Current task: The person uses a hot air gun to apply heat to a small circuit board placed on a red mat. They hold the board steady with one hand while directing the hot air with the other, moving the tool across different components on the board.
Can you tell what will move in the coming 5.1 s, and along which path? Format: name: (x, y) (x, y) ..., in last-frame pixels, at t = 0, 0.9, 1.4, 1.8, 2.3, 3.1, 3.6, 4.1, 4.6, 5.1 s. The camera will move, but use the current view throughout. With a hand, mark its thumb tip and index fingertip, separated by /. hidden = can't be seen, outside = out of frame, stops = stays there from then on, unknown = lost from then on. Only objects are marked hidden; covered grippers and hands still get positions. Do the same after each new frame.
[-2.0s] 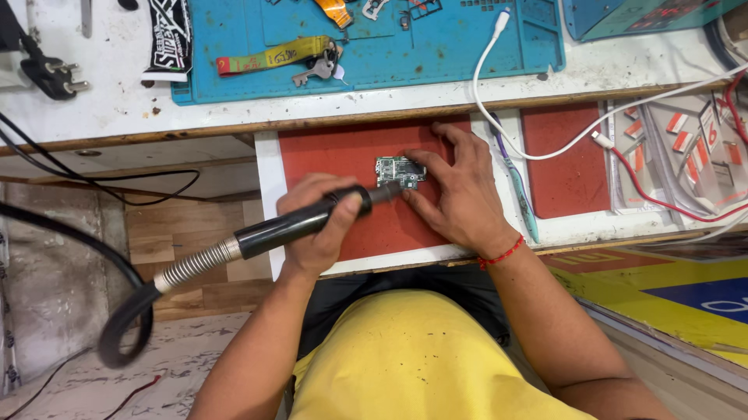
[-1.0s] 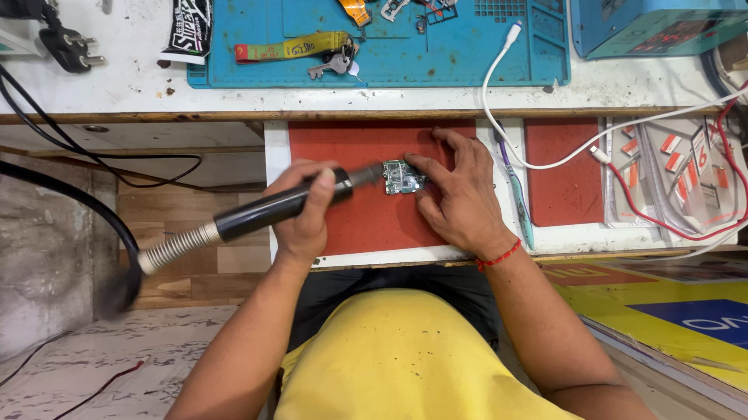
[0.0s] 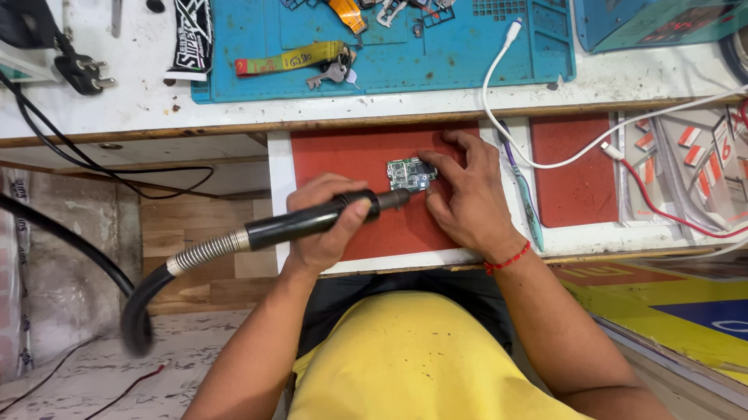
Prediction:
black hot air gun: (302, 223) (305, 224) (316, 225) (317, 223) (312, 223) (289, 223) (286, 226) (294, 222) (301, 221) (308, 225)
left hand: (361, 198)/(360, 184) (375, 203)/(364, 177) (381, 200)/(368, 175) (383, 201)/(368, 174) (376, 198)/(367, 172) (356, 199)/(352, 178) (351, 194)/(342, 175) (363, 200)/(356, 182) (371, 203)/(364, 183) (373, 203)/(363, 179)

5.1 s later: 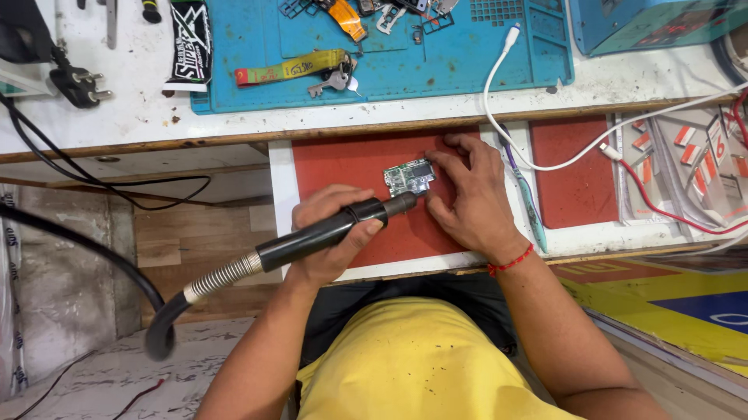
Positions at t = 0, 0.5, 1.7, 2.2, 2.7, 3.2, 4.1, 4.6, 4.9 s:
black hot air gun: (312, 238) (314, 239) (304, 235) (310, 233) (315, 237) (314, 240) (284, 234) (288, 235) (291, 236)
left hand: (377, 215)/(366, 190) (384, 213)/(369, 186) (379, 214)/(366, 189) (377, 203)/(360, 177) (378, 210)/(365, 185) (378, 215)/(369, 192) (357, 215)/(355, 196) stops
right hand: (434, 196)/(431, 155) (428, 198)/(423, 159) (435, 183)/(427, 156) (439, 181)/(436, 153) (427, 196)/(426, 153) (433, 192)/(429, 152) (434, 203)/(422, 167) stops

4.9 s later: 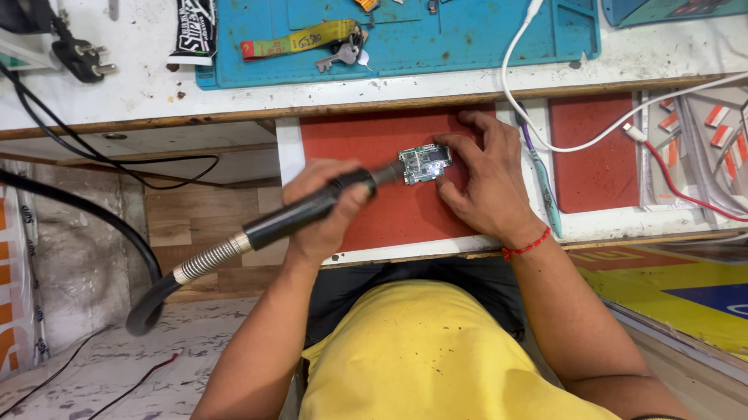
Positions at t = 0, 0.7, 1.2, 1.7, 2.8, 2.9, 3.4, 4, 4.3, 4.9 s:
black hot air gun: (297, 215) (309, 216) (316, 217) (313, 210) (303, 206) (323, 215) (317, 218) (289, 203) (309, 205) (316, 205)
left hand: (364, 191)/(359, 172) (374, 192)/(362, 167) (382, 198)/(371, 170) (383, 192)/(370, 165) (373, 182)/(364, 161) (389, 192)/(378, 166) (381, 193)/(372, 168) (358, 177)/(352, 157) (380, 187)/(373, 164) (385, 183)/(370, 157)
right hand: (444, 180)/(438, 139) (440, 183)/(434, 141) (439, 177)/(448, 135) (445, 181)/(439, 135) (445, 174)/(441, 145) (445, 170)/(444, 143) (453, 167)/(451, 131) (445, 173)/(446, 132) (442, 175)/(444, 131) (444, 179)/(439, 138)

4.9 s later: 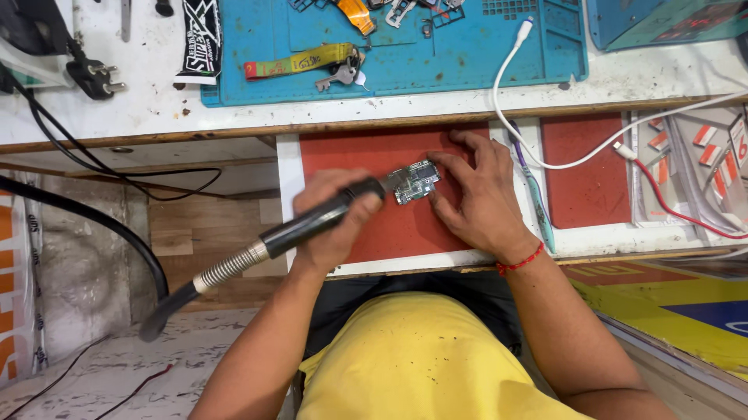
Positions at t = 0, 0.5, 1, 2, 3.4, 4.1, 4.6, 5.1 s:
black hot air gun: (311, 220) (303, 221) (309, 224) (317, 229) (313, 232) (310, 230) (298, 225) (289, 224)
left hand: (378, 200)/(363, 174) (371, 202)/(360, 179) (377, 207)/(369, 183) (384, 208)/(370, 177) (377, 207)/(365, 179) (371, 207)/(367, 191) (356, 194)/(355, 184) (350, 194)/(347, 180)
right hand: (436, 195)/(431, 155) (434, 195)/(432, 155) (434, 198)/(431, 157) (434, 196)/(432, 158) (436, 186)/(430, 160) (421, 204)/(425, 153) (426, 196)/(422, 156) (427, 193)/(429, 153)

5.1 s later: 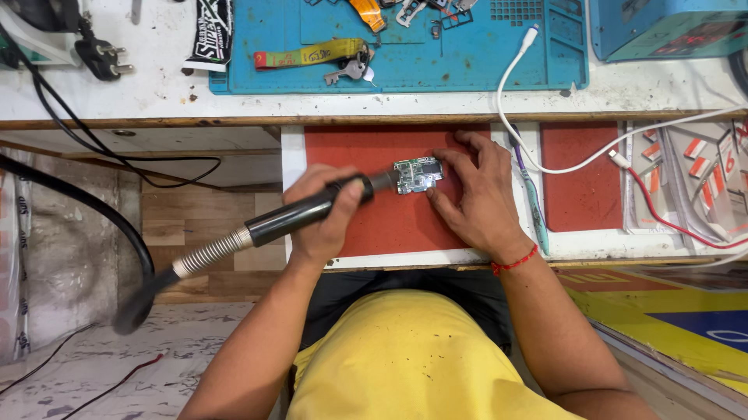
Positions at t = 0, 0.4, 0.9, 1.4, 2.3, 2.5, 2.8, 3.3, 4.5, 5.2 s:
black hot air gun: (297, 215) (309, 223) (316, 219) (306, 214) (309, 220) (308, 221) (302, 219) (303, 218) (305, 217) (297, 214)
left hand: (359, 188)/(356, 175) (372, 201)/(364, 181) (379, 197)/(369, 178) (369, 183)/(359, 168) (369, 195)/(361, 175) (368, 193)/(359, 177) (363, 189)/(359, 175) (364, 190)/(359, 175) (370, 189)/(360, 173) (359, 185)/(351, 170)
right hand: (432, 193)/(437, 153) (433, 190)/(445, 146) (436, 191)/(436, 149) (437, 189)/(444, 154) (442, 180)/(439, 149) (443, 180)/(437, 149) (422, 197)/(428, 150) (440, 189)/(435, 152) stops

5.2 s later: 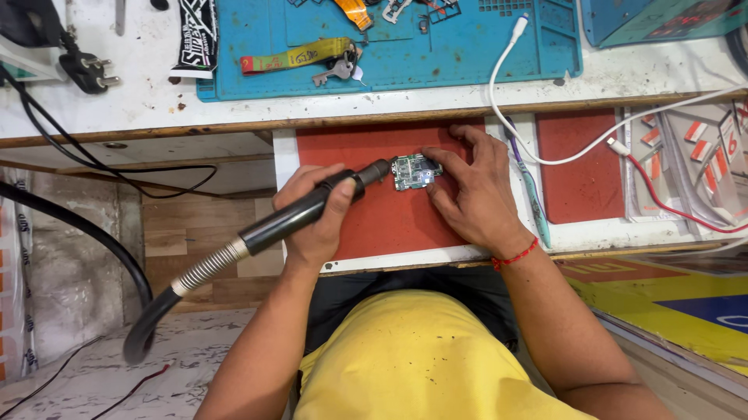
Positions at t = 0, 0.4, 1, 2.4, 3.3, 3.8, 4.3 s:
black hot air gun: (290, 218) (299, 217) (291, 219) (312, 224) (311, 198) (306, 199) (301, 197)
left hand: (351, 185)/(343, 170) (365, 187)/(352, 170) (357, 184)/(347, 172) (375, 203)/(366, 174) (371, 173)/(367, 160) stops

